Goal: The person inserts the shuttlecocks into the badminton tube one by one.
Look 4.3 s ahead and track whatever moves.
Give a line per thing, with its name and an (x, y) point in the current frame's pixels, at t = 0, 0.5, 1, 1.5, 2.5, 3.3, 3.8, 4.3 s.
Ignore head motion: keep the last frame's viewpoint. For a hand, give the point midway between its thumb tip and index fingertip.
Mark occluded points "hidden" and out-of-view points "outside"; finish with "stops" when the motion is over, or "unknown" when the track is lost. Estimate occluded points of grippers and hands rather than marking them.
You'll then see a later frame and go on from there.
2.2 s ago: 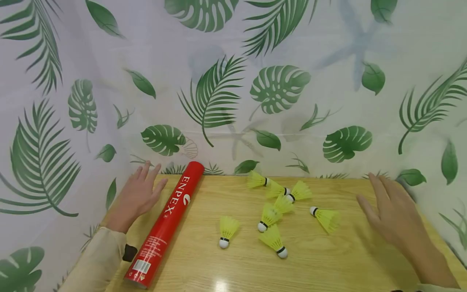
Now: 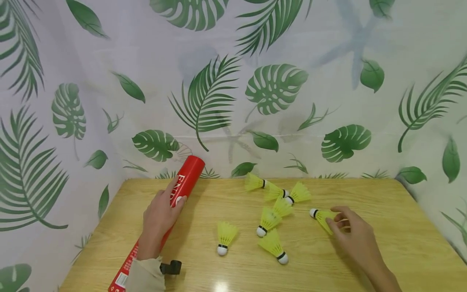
red badminton tube: (158, 223) (159, 210) (165, 206) (169, 201) (177, 197) (184, 203) (186, 204) (187, 205)
yellow shuttlecock: (324, 218) (324, 218) (329, 214) (332, 203) (327, 177) (318, 173) (308, 172) (293, 168)
left hand: (192, 184) (189, 174) (197, 174) (198, 171) (206, 173) (217, 180) (219, 183) (221, 184)
right hand: (326, 209) (328, 209) (335, 206) (341, 198) (340, 174) (333, 170) (323, 171) (309, 168)

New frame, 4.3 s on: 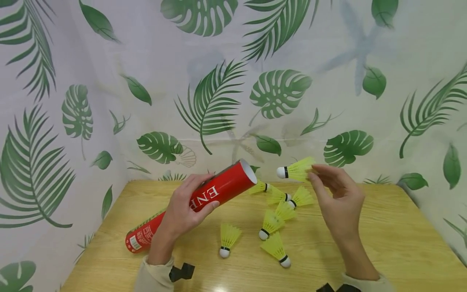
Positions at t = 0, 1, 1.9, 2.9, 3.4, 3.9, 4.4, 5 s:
red badminton tube: (191, 206) (192, 208) (194, 211) (190, 211) (173, 214) (167, 221) (167, 225) (167, 225)
yellow shuttlecock: (297, 170) (259, 174) (256, 176) (249, 174) hidden hidden hidden hidden
left hand: (225, 185) (227, 187) (232, 190) (227, 189) (213, 183) (208, 182) stops
right hand: (313, 171) (276, 177) (265, 186) (262, 185) (250, 194) (238, 216) (238, 224) (241, 223)

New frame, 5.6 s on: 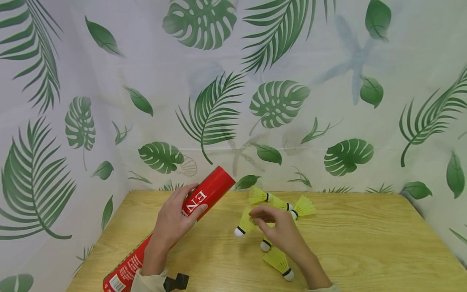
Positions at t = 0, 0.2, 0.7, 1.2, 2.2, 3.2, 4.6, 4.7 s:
red badminton tube: (170, 231) (173, 230) (181, 228) (187, 227) (196, 228) (204, 234) stops
yellow shuttlecock: (246, 222) (250, 216) (263, 204) (275, 197) (289, 182) (282, 185) hidden hidden
left hand: (212, 191) (215, 192) (222, 192) (227, 193) (237, 198) (245, 203) stops
right hand: (257, 212) (263, 207) (277, 196) (290, 191) (304, 184) (297, 185) (277, 193) (277, 193)

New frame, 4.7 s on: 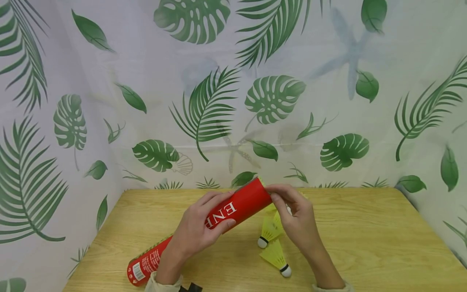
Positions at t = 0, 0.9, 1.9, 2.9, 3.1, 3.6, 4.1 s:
red badminton tube: (200, 231) (190, 230) (181, 227) (182, 229) (183, 229) (186, 229) (193, 230)
yellow shuttlecock: (276, 257) (276, 257) (277, 262) (288, 224) (292, 212) (296, 190) (298, 177)
left hand: (243, 202) (233, 194) (219, 189) (221, 190) (223, 191) (225, 193) (232, 196)
right hand: (273, 189) (276, 208) (277, 243) (297, 212) (303, 203) (311, 187) (315, 179)

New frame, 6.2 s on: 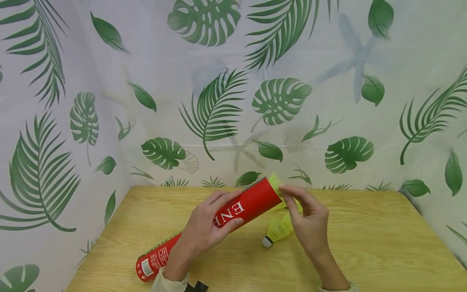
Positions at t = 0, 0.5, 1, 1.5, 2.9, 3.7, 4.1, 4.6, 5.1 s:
red badminton tube: (209, 230) (208, 229) (207, 228) (205, 229) (198, 228) (198, 229) (198, 228) (199, 229) (201, 230)
yellow shuttlecock: (288, 222) (288, 222) (288, 222) (288, 222) (288, 220) (299, 204) (301, 194) (304, 185) (302, 183)
left hand: (249, 200) (249, 200) (249, 199) (247, 199) (240, 196) stops
right hand: (286, 190) (282, 191) (280, 191) (282, 190) (293, 212) (307, 197) (311, 189) (315, 182) (312, 182)

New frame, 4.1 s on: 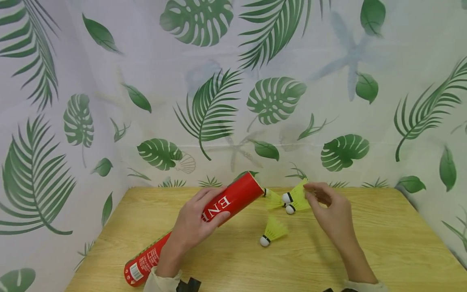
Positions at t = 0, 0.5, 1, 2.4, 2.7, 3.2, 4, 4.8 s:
red badminton tube: (194, 229) (196, 230) (198, 230) (203, 228) (203, 229) (204, 229) hidden (200, 228)
yellow shuttlecock: (296, 192) (298, 184) (295, 182) (274, 186) (272, 185) (269, 185) (266, 184) hidden
right hand: (307, 187) (311, 181) (308, 180) (283, 188) (281, 190) (277, 191) (276, 190) (304, 185)

